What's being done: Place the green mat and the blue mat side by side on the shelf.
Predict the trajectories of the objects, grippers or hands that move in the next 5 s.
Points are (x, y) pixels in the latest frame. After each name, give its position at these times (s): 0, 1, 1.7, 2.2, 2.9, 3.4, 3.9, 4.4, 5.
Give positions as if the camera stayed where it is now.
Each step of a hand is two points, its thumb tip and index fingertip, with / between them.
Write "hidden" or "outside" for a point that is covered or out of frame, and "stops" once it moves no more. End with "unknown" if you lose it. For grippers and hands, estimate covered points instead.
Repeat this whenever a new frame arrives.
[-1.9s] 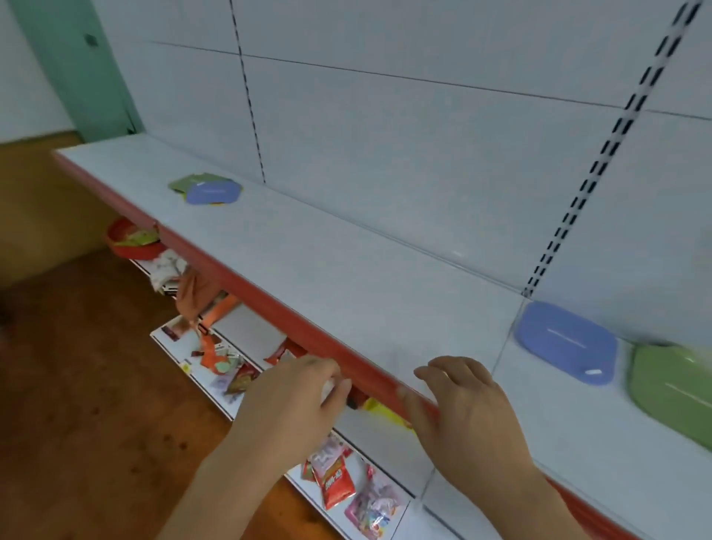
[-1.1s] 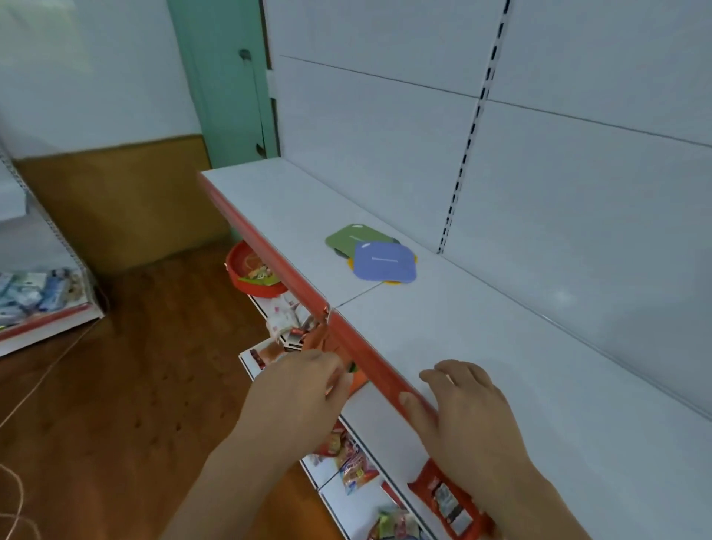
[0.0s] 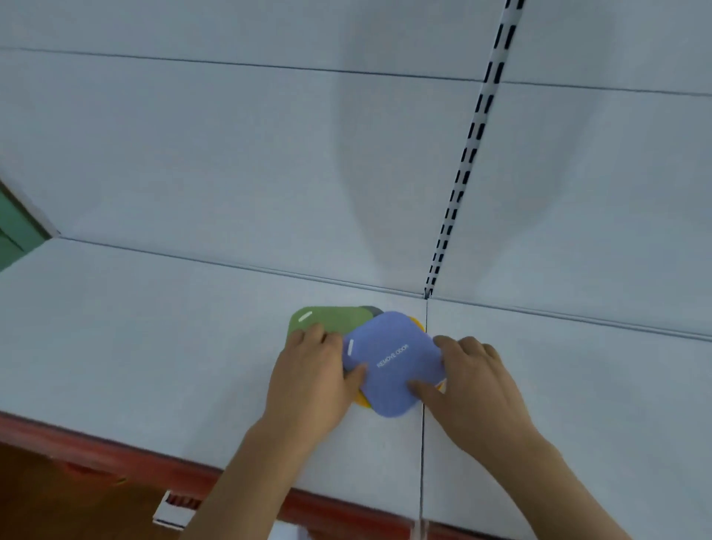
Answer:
blue square mat: (393, 362) (398, 378) (412, 390) (459, 403) outside hidden outside outside outside
green square mat: (332, 323) (327, 345) (331, 344) (331, 330) outside outside outside outside outside
left hand: (365, 366)/(341, 352) (317, 321)/(318, 310) (318, 324)/(330, 308) (301, 319)/(325, 318) outside outside outside outside outside
right hand: (414, 383)/(432, 353) (424, 375)/(429, 376) (437, 419)/(427, 389) (493, 421)/(477, 409) outside unknown

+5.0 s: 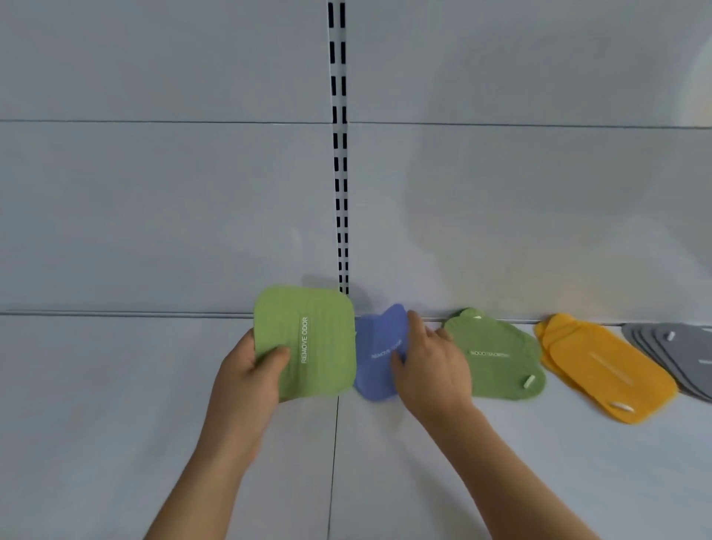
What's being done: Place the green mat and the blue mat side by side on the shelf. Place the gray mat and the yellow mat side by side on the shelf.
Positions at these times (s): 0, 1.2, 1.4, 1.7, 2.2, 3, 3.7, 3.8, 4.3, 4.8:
green square mat: (305, 341) (494, 351) stops
left hand: (285, 354)/(297, 328) (467, 354)/(447, 310) (461, 369)/(444, 356) (496, 402)/(469, 401) (297, 523)/(278, 486) outside outside outside outside outside
right hand: (404, 355)/(414, 319) (568, 498)/(565, 471) (574, 498)/(570, 473) (556, 485)/(548, 464) outside/(389, 504) outside outside outside outside outside

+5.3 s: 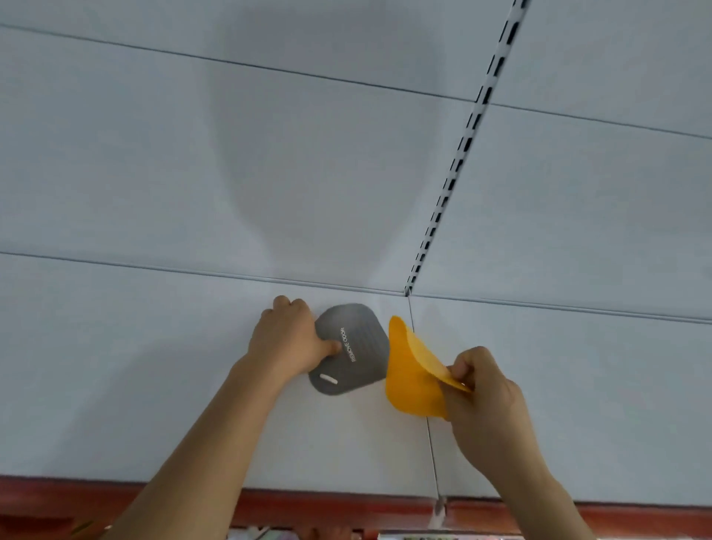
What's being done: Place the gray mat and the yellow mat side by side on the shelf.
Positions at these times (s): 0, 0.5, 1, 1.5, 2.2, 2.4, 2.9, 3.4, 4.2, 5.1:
yellow square mat: (419, 373) (456, 400) (665, 488) outside outside outside outside outside outside outside
gray square mat: (349, 349) (361, 347) (518, 375) outside outside outside outside outside outside outside
left hand: (341, 349)/(307, 328) (342, 360)/(354, 346) (480, 361)/(492, 357) outside outside outside outside outside outside outside
right hand: (456, 392)/(460, 384) (475, 407)/(466, 412) (680, 488)/(702, 483) outside outside outside outside outside outside outside

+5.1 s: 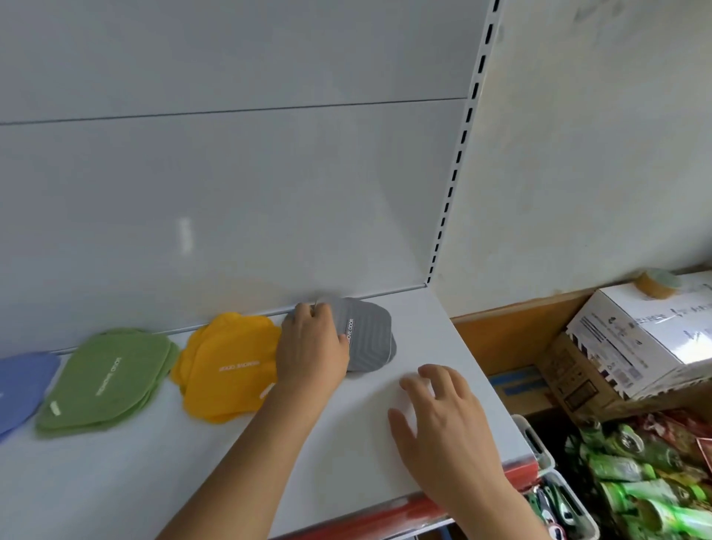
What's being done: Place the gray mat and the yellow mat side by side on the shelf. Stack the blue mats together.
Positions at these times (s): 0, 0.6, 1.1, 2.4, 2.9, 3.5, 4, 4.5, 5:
blue square mat: (20, 390) (20, 390) (20, 390) (20, 390) (17, 403) (16, 403) outside outside outside
blue square mat: hidden hidden hidden hidden hidden hidden (20, 375) outside outside
left hand: (339, 332)/(323, 315) (278, 378)/(267, 387) (68, 510)/(75, 489) outside outside outside outside outside outside
right hand: (395, 414)/(405, 394) (344, 428)/(365, 410) (170, 511)/(213, 469) outside/(36, 430) outside/(38, 427) outside/(34, 431) outside/(18, 432) outside outside

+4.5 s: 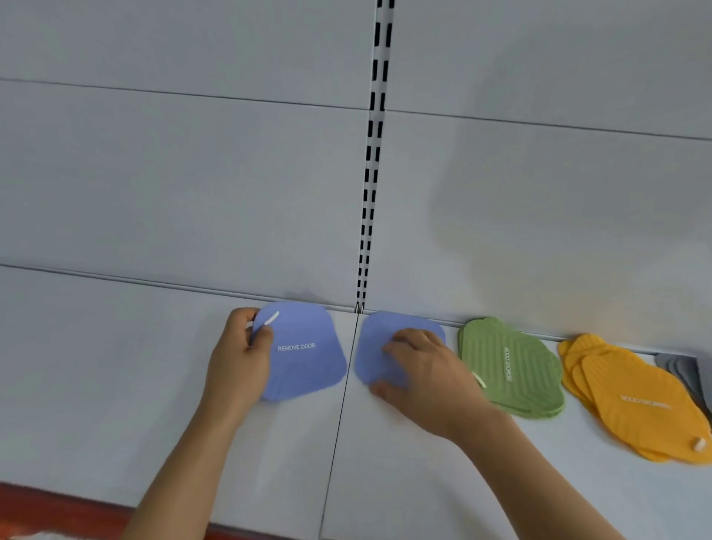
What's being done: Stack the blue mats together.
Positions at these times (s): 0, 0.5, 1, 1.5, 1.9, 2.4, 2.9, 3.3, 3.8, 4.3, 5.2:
blue square mat: (298, 350) (308, 324) (317, 321) hidden hidden hidden hidden hidden hidden hidden hidden
blue square mat: (389, 344) (393, 339) (428, 283) (385, 347) (380, 353) (347, 355) (305, 350) (300, 348) (299, 339) hidden hidden
blue square mat: hidden (403, 355) (403, 355) (403, 355) (403, 355) (403, 355) (398, 350) (398, 351) (412, 311) (402, 343) (416, 374)
left hand: (263, 330)/(267, 320) (282, 302)/(290, 289) (292, 296)/(304, 287) (342, 318)/(366, 311) (335, 318)/(364, 313) (320, 312)/(334, 313) (269, 307)/(285, 306) (269, 306)/(283, 308) (270, 300)/(284, 297) (360, 307)/(377, 299) (392, 367)/(393, 343)
right hand: (377, 386)/(386, 361) (427, 335)/(412, 338) (460, 302)/(477, 253) (424, 322)/(403, 307) (420, 323)/(405, 301) (430, 317)/(424, 291) (389, 373)/(419, 337) (387, 347)/(418, 320) (439, 316)/(451, 323) (426, 342)/(431, 350) (433, 386)/(440, 365)

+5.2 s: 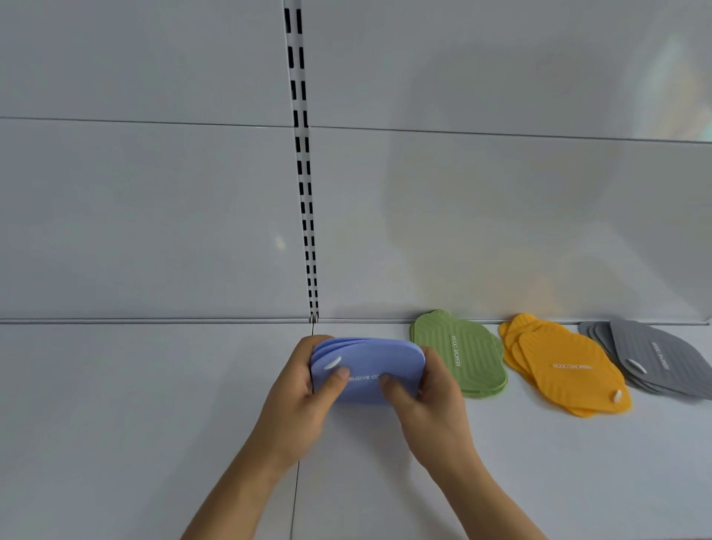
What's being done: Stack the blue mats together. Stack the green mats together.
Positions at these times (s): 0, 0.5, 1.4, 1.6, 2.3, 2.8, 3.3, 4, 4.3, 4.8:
green square mat: (462, 352) (462, 352) (462, 352) (462, 352) (462, 352) (462, 352) (462, 352) (521, 353) (556, 348) (444, 346)
blue square mat: (367, 373) (368, 367) (353, 344) (354, 346) (353, 348) (353, 348) (361, 346) (361, 346) (361, 346) hidden
left hand: (347, 370)/(346, 346) (337, 375)/(347, 349) (320, 341)/(315, 325) (318, 342)/(316, 332) (346, 383)/(323, 362) (340, 387)/(324, 369) (376, 374)/(357, 371) (443, 375)/(420, 366) (423, 355)/(419, 349) (356, 343)/(349, 310)
right hand: (389, 382)/(392, 361) (394, 385)/(393, 360) (385, 351)/(390, 321) (389, 353)/(392, 332) (372, 379)/(393, 372) (373, 384)/(392, 369) (455, 369)/(462, 350) (468, 346)/(462, 325) (494, 336)/(489, 340) (460, 355)/(466, 327)

